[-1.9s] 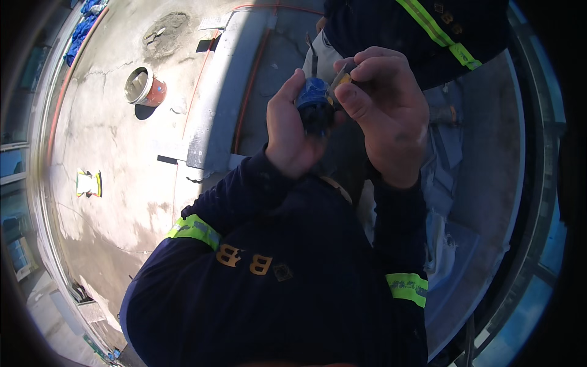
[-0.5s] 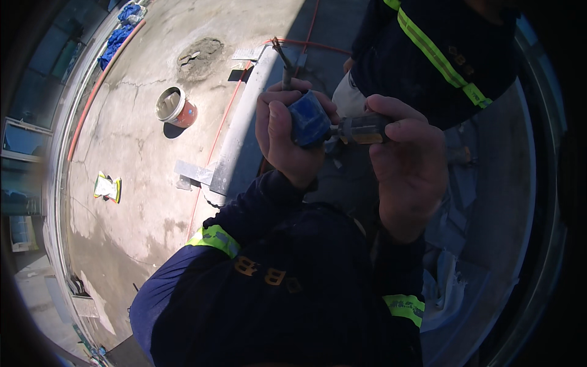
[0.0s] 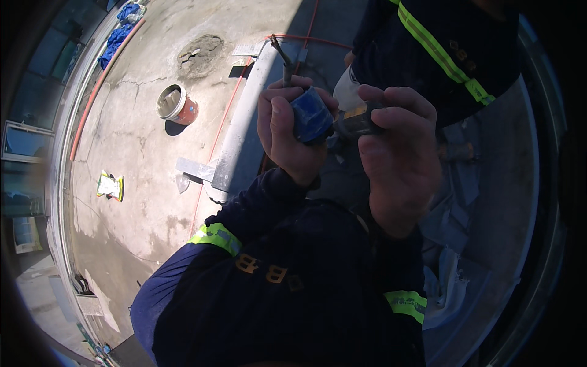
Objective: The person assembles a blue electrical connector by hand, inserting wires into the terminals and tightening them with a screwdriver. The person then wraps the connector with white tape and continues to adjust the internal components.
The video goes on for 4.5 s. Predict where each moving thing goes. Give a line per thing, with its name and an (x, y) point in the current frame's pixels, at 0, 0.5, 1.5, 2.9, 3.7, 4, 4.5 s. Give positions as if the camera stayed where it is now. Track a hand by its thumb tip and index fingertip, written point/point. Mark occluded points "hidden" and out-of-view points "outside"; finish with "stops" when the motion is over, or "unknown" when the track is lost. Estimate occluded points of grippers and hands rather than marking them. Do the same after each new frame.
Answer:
blue electrical connector: (311, 116) (315, 106) (317, 111) (297, 97) (300, 98) (295, 87) (323, 140)
stubby black and yellow screwdriver: (358, 120) (367, 106) (357, 139) (348, 136) (348, 113) hidden hidden
grey power cable with stripped wires: (287, 71) (299, 64) (290, 67) (267, 59) (271, 59) (277, 50) (338, 130)
left hand: (269, 103)/(298, 91) (274, 82)/(312, 82) (283, 94)/(301, 82) (252, 79)/(281, 71) (257, 77)/(286, 73) (253, 63)/(292, 66) (332, 180)/(325, 129)
right hand: (362, 145)/(378, 116) (397, 106)/(395, 79) (333, 131)/(335, 126) (323, 119)/(338, 113) (323, 113)/(331, 101) (355, 115)/(356, 111) (389, 131)/(387, 127)

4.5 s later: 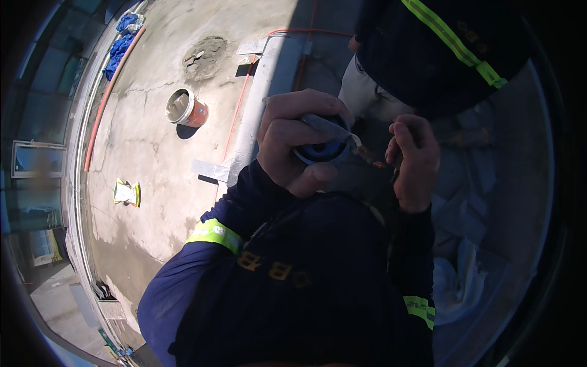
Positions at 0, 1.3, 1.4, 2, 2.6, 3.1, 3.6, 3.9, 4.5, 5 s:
blue electrical connector: (321, 143) (301, 148) (304, 134) (321, 160) (387, 145) (435, 166) (438, 177) (439, 185) stops
grey power cable with stripped wires: (336, 131) (340, 137) (346, 144) (370, 156) (434, 231) (455, 246) (468, 225) (458, 221) (419, 221) (406, 233)
left hand: (332, 188)/(322, 130) (319, 126)/(326, 123) (330, 130)/(332, 127) (333, 133)/(347, 134) (396, 119)/(404, 130) (440, 175)/(444, 159) (470, 211)/(468, 208) (458, 199)/(456, 194) (426, 199)/(426, 193) (408, 197)/(418, 197)
right hand: (397, 123)/(395, 119) (333, 145)/(339, 132) (333, 146)/(340, 134) (358, 146)/(357, 138) (449, 212)/(440, 203) (464, 233)/(458, 229) (467, 212)/(466, 210) (456, 209)/(459, 208) (428, 204)/(428, 200) (414, 205)/(406, 202)

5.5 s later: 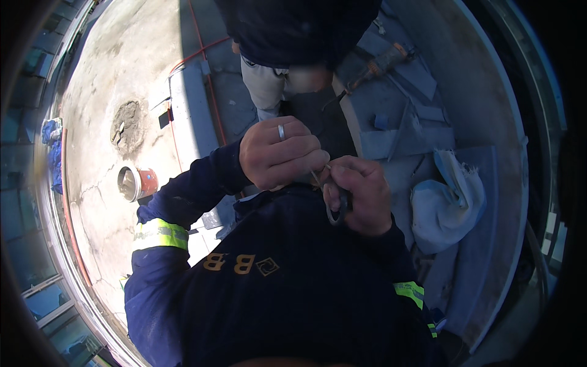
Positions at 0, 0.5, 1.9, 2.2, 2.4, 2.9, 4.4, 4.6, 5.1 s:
blue electrical connector: (381, 122) (381, 122) (381, 122) (381, 122) (381, 122) (381, 122) (381, 122) (381, 122) (367, 106)
grey power cable with stripped wires: (343, 202) (346, 196) (340, 188) (338, 181) (338, 179) (337, 175) (376, 163) (393, 162) (414, 155)
left hand: (314, 152)/(320, 151) (312, 153)/(320, 139) (307, 143)/(315, 146) (309, 133)/(321, 136) (307, 131)/(319, 131) (306, 111)/(320, 122) (372, 130)/(370, 134) (386, 112)/(384, 104) (374, 101)/(371, 103)
right hand: (332, 171)/(321, 180) (335, 168)/(328, 173) (329, 155)/(318, 165) (329, 143)/(316, 153) (327, 139)/(315, 148) (327, 134)/(316, 142) (387, 151)/(374, 150) (403, 150)/(391, 150) (422, 142)/(410, 144)

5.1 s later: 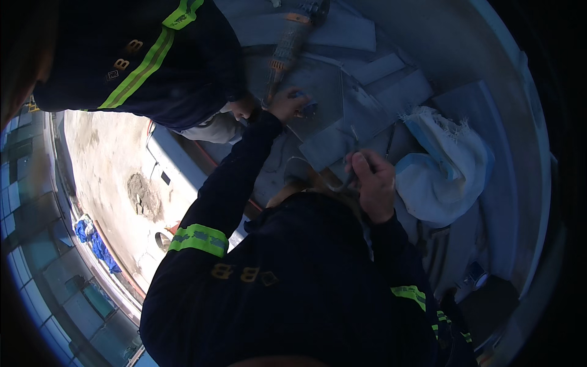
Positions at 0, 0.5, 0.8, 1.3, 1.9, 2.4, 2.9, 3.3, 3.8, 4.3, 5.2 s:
blue electrical connector: (305, 104) (265, 105) (244, 108) (223, 109) (198, 141) (171, 193) (166, 198) (165, 196) (161, 189) (164, 182) (162, 174)
stubby black and yellow screwdriver: hidden hidden hidden hidden hidden hidden (129, 270) (137, 230) (143, 201) (148, 193) (141, 222)
grey power cable with stripped wires: (351, 174) (306, 174) (288, 177) (300, 169) (233, 193) (214, 232) hidden hidden hidden hidden hidden
left hand: (307, 97)/(309, 95) (231, 95)/(265, 91) (210, 101)/(245, 95) (185, 106)/(225, 95) (166, 147)/(200, 125) (146, 184)/(161, 168) (145, 188)/(157, 183) (144, 189)/(159, 187) (140, 183)/(153, 178) (145, 178)/(159, 172) (139, 172)/(160, 164)
right hand: (356, 154)/(345, 159) (302, 150)/(300, 152) (279, 151)/(281, 153) (294, 141)/(296, 145) (233, 202)/(233, 194) (244, 208)/(239, 193) (181, 254)/(162, 190) (169, 222)/(161, 170) (175, 181)/(161, 138) (200, 164)/(174, 134) (182, 195)/(161, 176)

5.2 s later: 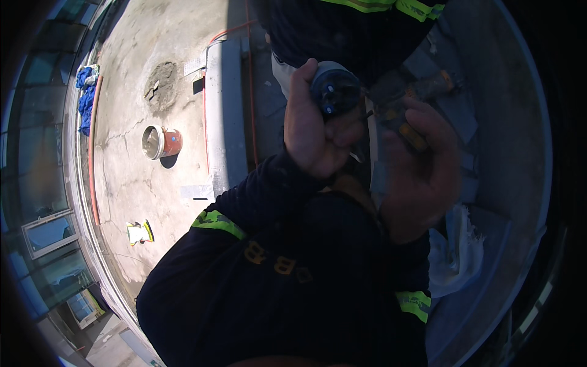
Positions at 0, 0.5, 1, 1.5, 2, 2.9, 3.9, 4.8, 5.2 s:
blue electrical connector: (335, 89) (334, 89) (339, 80) (335, 85) (282, 109) (237, 136) (197, 170) (207, 164) (209, 154)
stubby black and yellow screwdriver: (406, 129) (383, 130) (391, 147) (423, 139) (425, 152) (200, 26) stops
grey power cable with stripped wires: hidden hidden hidden hidden (335, 148) (282, 166) (236, 190) (241, 188) (242, 181)
bent metal wire rod: hidden hidden hidden hidden hidden hidden (240, 110) (261, 138) (252, 167)
left hand: (305, 62)/(355, 83) (298, 57)/(343, 86) (307, 50)/(347, 73) (306, 53)/(350, 80) (264, 86)/(298, 102) (220, 119)/(247, 125) (182, 160)/(200, 161) (186, 146)/(217, 139) (187, 142)/(215, 131)
right hand: (382, 132)/(412, 110) (386, 132)/(385, 114) (379, 116)/(394, 117) (404, 134)/(426, 131) (407, 154)/(415, 149) (311, 102)/(314, 97) (244, 112)/(237, 110) (265, 123)/(260, 116) (261, 158)/(245, 148)

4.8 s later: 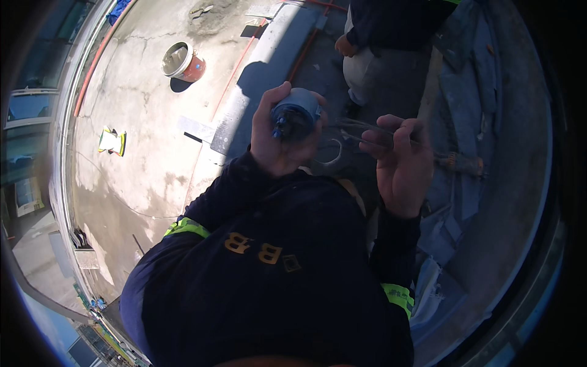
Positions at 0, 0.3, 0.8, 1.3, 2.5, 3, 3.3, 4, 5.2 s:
blue electrical connector: (295, 116) (302, 106) (307, 106) (306, 103) (313, 87) (313, 89) (316, 88) (322, 86) (323, 49)
grey power cable with stripped wires: (321, 163) (322, 156) (325, 151) (323, 138) (337, 147) (336, 146) (338, 144) (343, 140) (338, 114)
bent metal wire rod: (385, 134) (388, 161) (381, 160) (384, 158) (410, 178) (416, 168) (427, 174) (434, 175) (441, 191)
left hand: (283, 81)/(324, 99) (286, 77)/(323, 88) (286, 75)/(321, 85) (282, 70)/(315, 76) (290, 51)/(329, 67) (287, 48)/(329, 64) (294, 46)/(330, 63) (299, 42)/(332, 56) (315, 17)/(340, 40)
right hand: (401, 126)/(397, 115) (401, 160)/(397, 142) (390, 159)/(387, 141) (391, 153)/(387, 137) (413, 190)/(419, 177) (424, 170)/(423, 153) (427, 167)/(425, 149) (430, 167)/(428, 148) (432, 212)/(435, 201)

